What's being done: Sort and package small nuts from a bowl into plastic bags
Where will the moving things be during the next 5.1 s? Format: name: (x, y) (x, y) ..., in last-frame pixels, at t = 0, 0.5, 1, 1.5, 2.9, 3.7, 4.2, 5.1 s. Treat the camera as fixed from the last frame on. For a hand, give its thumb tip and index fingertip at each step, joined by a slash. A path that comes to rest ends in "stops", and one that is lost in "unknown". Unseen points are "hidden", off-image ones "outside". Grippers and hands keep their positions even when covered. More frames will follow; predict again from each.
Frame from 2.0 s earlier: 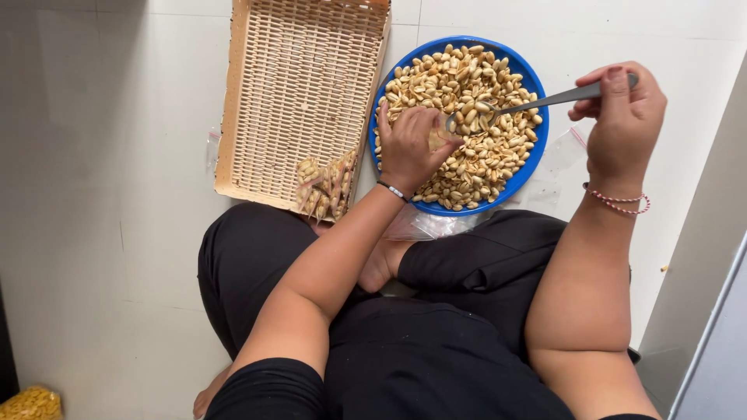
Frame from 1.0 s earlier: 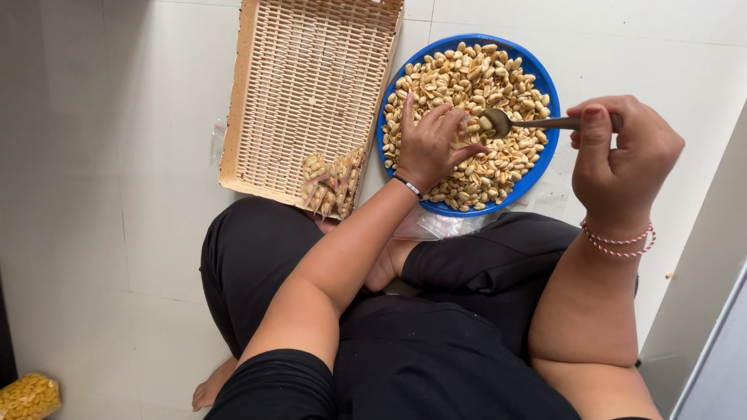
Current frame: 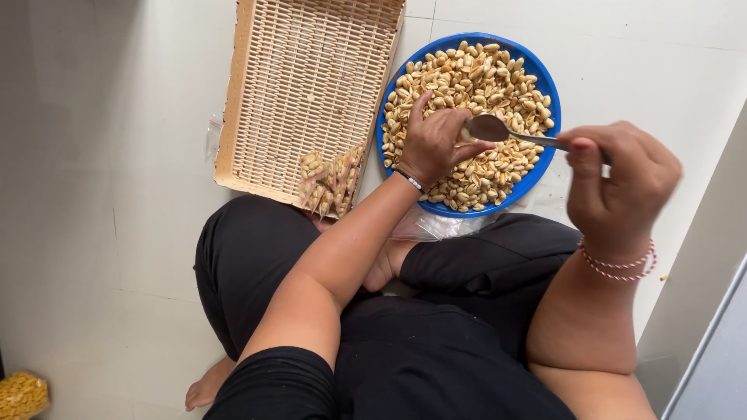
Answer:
metal spoon: (531, 138) (531, 133) (513, 140) (549, 120) (574, 107) (558, 113) (562, 111) (513, 128)
small clear zip bag of peanuts: (463, 135) (460, 133) (458, 137) (451, 144) (457, 140) (462, 142) (462, 142) (454, 139)
left hand: (494, 147)/(471, 122) (481, 144)/(466, 116) (481, 142)/(470, 120) (463, 150)/(458, 129) (469, 143)/(460, 126) (473, 144)/(468, 119) (472, 144)/(469, 124) (469, 140)/(460, 117)
right hand: (583, 132)/(562, 138) (583, 128)/(562, 134) (543, 137)/(532, 142) (635, 102)/(601, 114) (666, 70)/(635, 87) (641, 75)/(611, 92) (657, 71)/(623, 87) (577, 119)/(556, 124)

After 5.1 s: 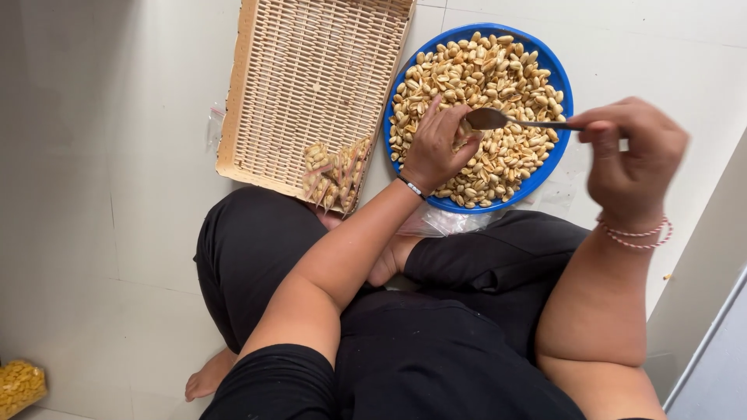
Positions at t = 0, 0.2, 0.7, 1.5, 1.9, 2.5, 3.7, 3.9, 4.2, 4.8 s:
metal spoon: (531, 124) (530, 128) (531, 132) (512, 119) (507, 134) stops
small clear zip bag of peanuts: (465, 133) (465, 136) (467, 137) (440, 167) (425, 201) (444, 188) (440, 181) (442, 179) (437, 178) (437, 169)
left hand: (479, 134)/(472, 111) (478, 138)/(471, 113) (480, 139)/(477, 111) (465, 179)/(449, 129) (452, 205)/(435, 162) (448, 172)/(450, 169) (435, 171)/(441, 163) (443, 177)/(444, 167) (434, 169)/(440, 163) (434, 162)/(440, 158)
right hand: (598, 116)/(575, 120) (603, 120)/(577, 124) (605, 128)/(575, 131) (547, 123)/(562, 129) (481, 167)/(476, 161) (453, 172)/(457, 169) (448, 190)/(449, 175) (450, 181)/(454, 174) (442, 177)/(447, 167) (439, 171)/(443, 166)

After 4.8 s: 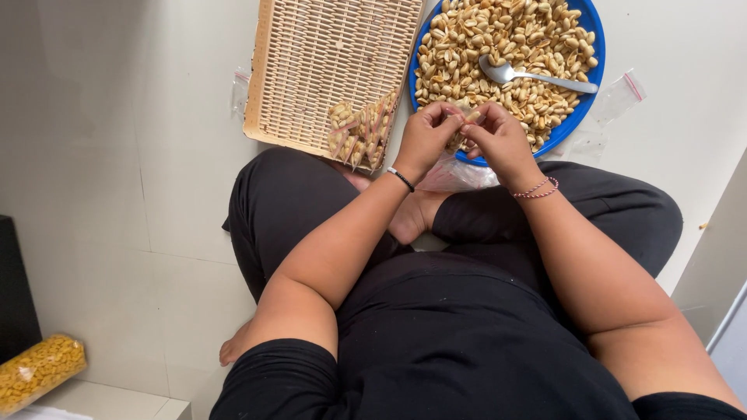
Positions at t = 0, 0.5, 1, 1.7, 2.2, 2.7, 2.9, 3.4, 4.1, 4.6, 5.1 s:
small clear zip bag of peanuts: (461, 126) (463, 127) (464, 128) (463, 126) (478, 111) (473, 108) (467, 105) stops
left hand: (458, 118)/(464, 114) (464, 115)/(467, 110) (461, 115)/(464, 106) (469, 111)/(472, 109) (471, 122)/(470, 94) (459, 112)/(464, 87) (467, 112)/(464, 82) (472, 115)/(466, 98) (469, 121)/(464, 100) (466, 111)/(455, 91) (466, 112)/(459, 97)
right hand: (462, 128)/(467, 123) (470, 120)/(473, 117) (477, 117)/(480, 115) (471, 114)/(474, 111) (490, 102)/(483, 100) (491, 105)/(496, 94) (473, 117)/(477, 101) (466, 126)/(472, 100) (477, 116)/(478, 100) (475, 123)/(486, 129) (475, 113)/(471, 109)

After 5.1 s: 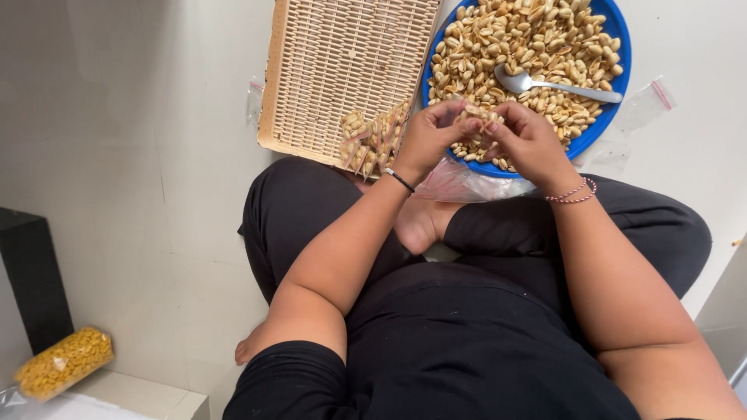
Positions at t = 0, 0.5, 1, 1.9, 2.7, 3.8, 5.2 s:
small clear zip bag of peanuts: (479, 118) (435, 92) (389, 113) (331, 140) stops
small clear zip bag of peanuts: hidden hidden (351, 131) (491, 125) (476, 120) (498, 95) (498, 88)
left hand: (480, 122)/(473, 106) (442, 103)/(432, 86) (335, 142)/(323, 136) (470, 135)/(474, 133) (484, 129)/(471, 134) outside outside
right hand: (489, 123)/(485, 118) (493, 118)/(491, 92) (474, 155)/(479, 159) (515, 103)/(507, 104) (485, 121)/(485, 122) (512, 106)/(513, 116) (521, 103)/(518, 100)

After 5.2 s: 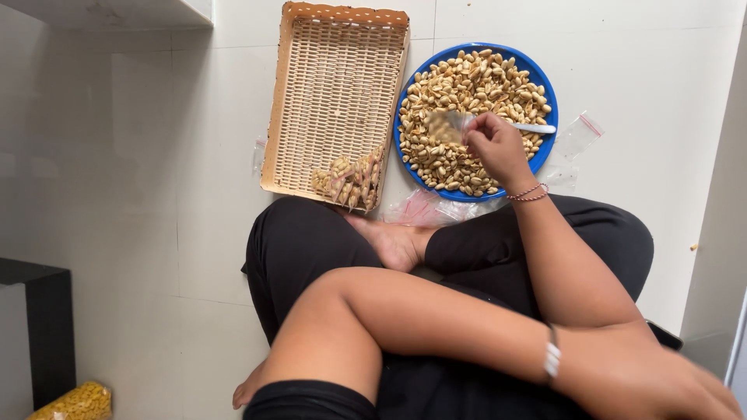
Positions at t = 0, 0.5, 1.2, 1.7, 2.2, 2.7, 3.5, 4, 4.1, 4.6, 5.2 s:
metal spoon: (516, 126) (516, 126) (516, 126) (516, 126) (509, 127) (506, 128) (506, 120) (488, 105) (497, 104) (435, 168) (510, 109)
small clear zip bag of peanuts: (449, 126) (420, 135) (418, 141) (418, 147) (411, 141) (384, 130) (390, 132) (389, 132) (386, 133) (386, 133) (402, 140)
left hand: outside (423, 131)/(414, 128) (430, 152)/(416, 101) (432, 151)/(426, 125) (433, 147)/(418, 126) (406, 133)/(388, 113) (411, 138)/(392, 116) (410, 137)/(392, 115) (406, 136)/(389, 115) (406, 136)/(388, 112) (420, 148)/(406, 123)
right hand: (470, 135)/(467, 133) (426, 134)/(429, 131) (435, 135)/(427, 134) (431, 144)/(428, 146) (545, 132)/(564, 132) (539, 139)/(546, 134) (545, 130)/(541, 119) (503, 100)/(507, 104) (523, 94)/(521, 96) (425, 168)/(428, 166) (549, 89)/(539, 97)

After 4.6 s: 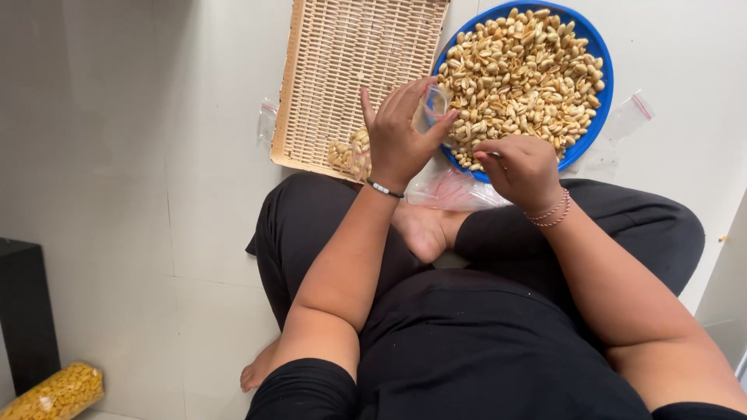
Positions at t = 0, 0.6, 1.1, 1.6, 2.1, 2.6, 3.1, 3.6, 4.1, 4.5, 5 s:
metal spoon: (490, 154) (580, 88) (630, 55) (574, 66) (601, 58) (591, 59) (604, 64) (614, 69) (599, 76) (573, 86) (586, 72)
small clear zip bag of peanuts: (433, 108) (448, 117) (452, 118) (483, 124) (489, 111) (505, 112) (507, 108) (506, 108) (503, 114) (497, 121) (489, 123)
left hand: (459, 114)/(437, 83) (469, 129)/(454, 97) (474, 131)/(458, 95) (499, 132)/(487, 98) (503, 117)/(490, 96) (522, 122)/(502, 95) (522, 114)/(503, 93) (525, 111)/(506, 93) (525, 113)/(507, 93) (518, 119)/(502, 99) (504, 126)/(491, 107)
right hand: (476, 154)/(478, 151) (629, 67)/(611, 76) (692, 28)/(658, 42) (628, 29)/(598, 52) (687, 8)/(645, 32) (652, 17)/(610, 43) (662, 45)/(623, 58) (681, 62)/(635, 71) (655, 81)/(617, 85) (613, 89)/(583, 92) (641, 29)/(613, 51)

